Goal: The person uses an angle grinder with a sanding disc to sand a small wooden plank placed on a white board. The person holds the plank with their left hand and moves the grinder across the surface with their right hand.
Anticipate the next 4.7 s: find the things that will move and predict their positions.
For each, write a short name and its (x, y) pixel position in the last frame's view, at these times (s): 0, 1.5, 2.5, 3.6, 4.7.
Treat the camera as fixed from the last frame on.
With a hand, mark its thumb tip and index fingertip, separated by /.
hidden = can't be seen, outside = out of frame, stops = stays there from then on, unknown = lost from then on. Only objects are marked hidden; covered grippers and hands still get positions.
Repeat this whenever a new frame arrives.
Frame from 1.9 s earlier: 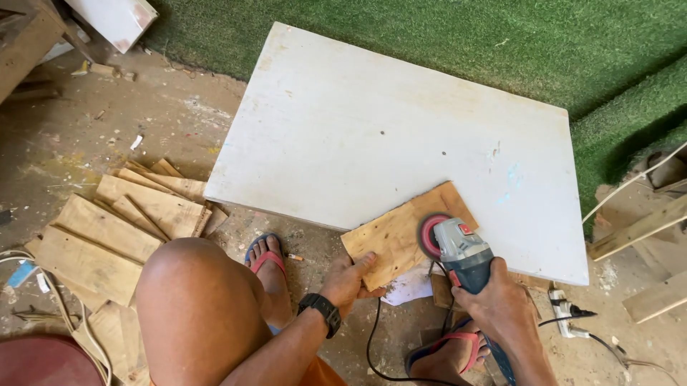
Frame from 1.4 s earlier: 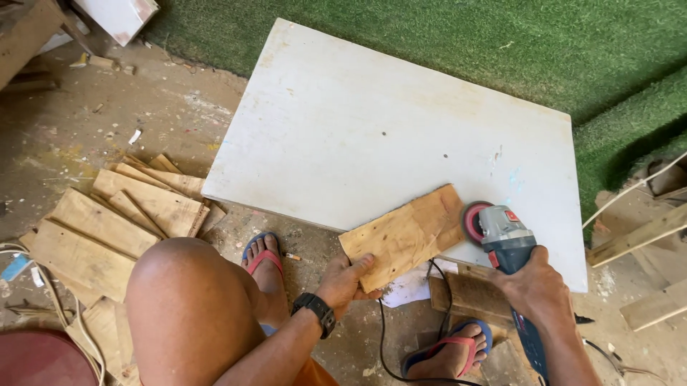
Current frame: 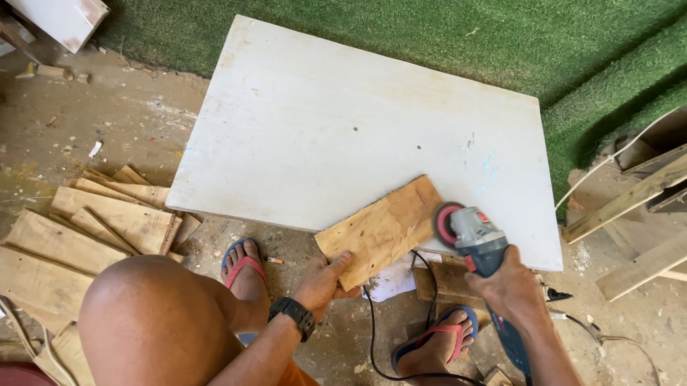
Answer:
angle grinder with sanding disc: (485, 256) (482, 252) (467, 246) (483, 224) (462, 213)
right hand: (466, 276)/(498, 253) (457, 275)/(491, 262) (450, 268)/(481, 242) (465, 245)/(499, 227) (445, 235)/(474, 212)

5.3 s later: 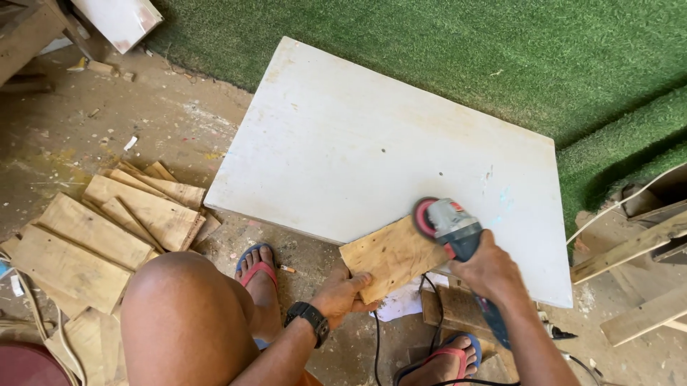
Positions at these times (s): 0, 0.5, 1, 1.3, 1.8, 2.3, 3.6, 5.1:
angle grinder with sanding disc: (464, 243) (458, 244) (468, 237) (477, 236) (483, 228) (456, 255) (470, 240) (481, 235)
right hand: (449, 265)/(476, 237) (432, 255)/(467, 237) (451, 261)/(476, 241) (458, 256)/(486, 234) (464, 248)/(492, 231) (443, 278)/(468, 249) (456, 265)/(482, 239) (467, 256)/(495, 231)

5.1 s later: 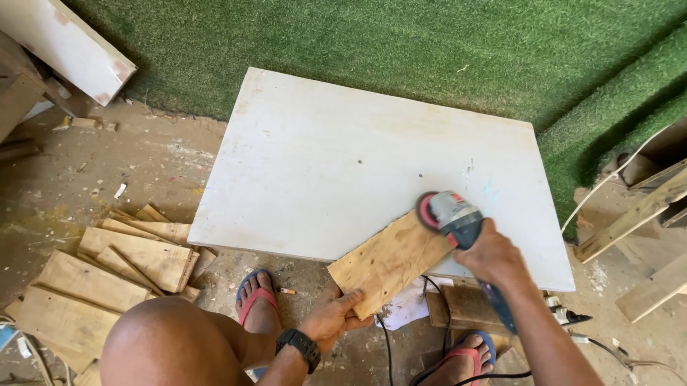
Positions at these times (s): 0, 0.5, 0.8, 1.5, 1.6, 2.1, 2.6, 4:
angle grinder with sanding disc: (466, 233) (439, 240) (452, 234) (462, 239) (447, 256) (469, 250) (495, 251) (465, 251)
right hand: (454, 256)/(480, 226) (427, 268)/(452, 233) (441, 261)/(467, 230) (452, 262)/(477, 234) (438, 280)/(462, 250) (457, 276)/(483, 249) (483, 274)/(509, 257) (450, 273)/(477, 252)

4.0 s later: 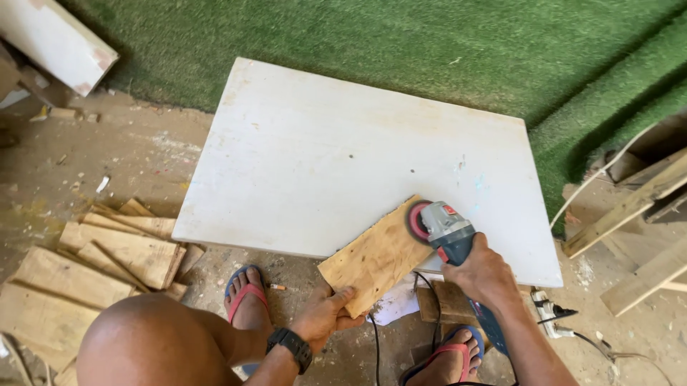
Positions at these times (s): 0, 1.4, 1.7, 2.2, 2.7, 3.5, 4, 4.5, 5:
small wooden plank: (378, 256) (380, 258) (378, 262) (387, 253) (369, 223) (352, 242) (372, 244) (366, 238) (364, 237)
angle grinder with sanding disc: (456, 246) (444, 218) (408, 241) (483, 217) (552, 269) (463, 272) (439, 263) (463, 254) (440, 248)
left hand: (353, 289)/(352, 287) (354, 290)/(352, 285) (354, 290)/(352, 287) (352, 291)/(351, 271) (317, 268)/(323, 244) (316, 276)/(308, 265) (335, 275)/(331, 268) (335, 277)/(326, 270) (333, 275)/(325, 271)
right hand: (441, 268)/(468, 247) (430, 246)/(456, 212) (399, 269)/(421, 237) (460, 234)/(494, 217) (532, 265)/(530, 262) (438, 293)/(467, 268) (428, 287)/(456, 267) (445, 277)/(476, 256) (429, 276)/(453, 241)

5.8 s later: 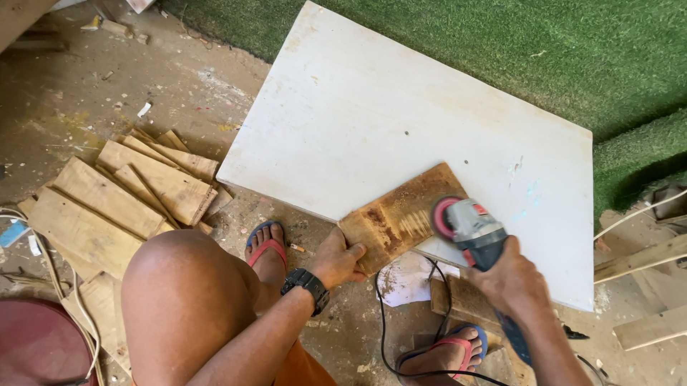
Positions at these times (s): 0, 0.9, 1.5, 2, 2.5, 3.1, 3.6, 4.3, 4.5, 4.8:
angle grinder with sanding disc: (486, 249) (476, 264) (476, 262) (467, 267) (467, 248) (482, 231) (477, 213) (447, 220) (436, 212) (460, 209)
right hand: (464, 271)/(502, 245) (458, 288)/(490, 257) (460, 286)/(492, 256) (450, 289)/(479, 268) (453, 276)/(482, 245) (463, 256)/(496, 238) (452, 237)/(490, 220) (423, 248)/(454, 226) (414, 242)/(445, 218) (438, 235)/(473, 216)

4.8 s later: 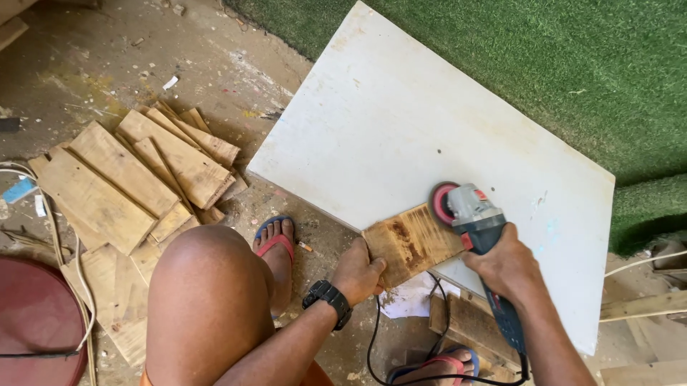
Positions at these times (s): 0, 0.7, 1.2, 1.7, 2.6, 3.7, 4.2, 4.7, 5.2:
angle grinder with sanding disc: (483, 234) (462, 245) (490, 237) (501, 227) (487, 232) (483, 233) (488, 235) (486, 248) (500, 227)
right hand: (458, 257)/(494, 243) (436, 273)/(469, 253) (465, 257)/(503, 245) (480, 244)/(512, 229) (467, 254)/(499, 230) (463, 256)/(494, 230) (468, 255)/(497, 236) (467, 269)/(498, 243) (480, 244)/(507, 228)

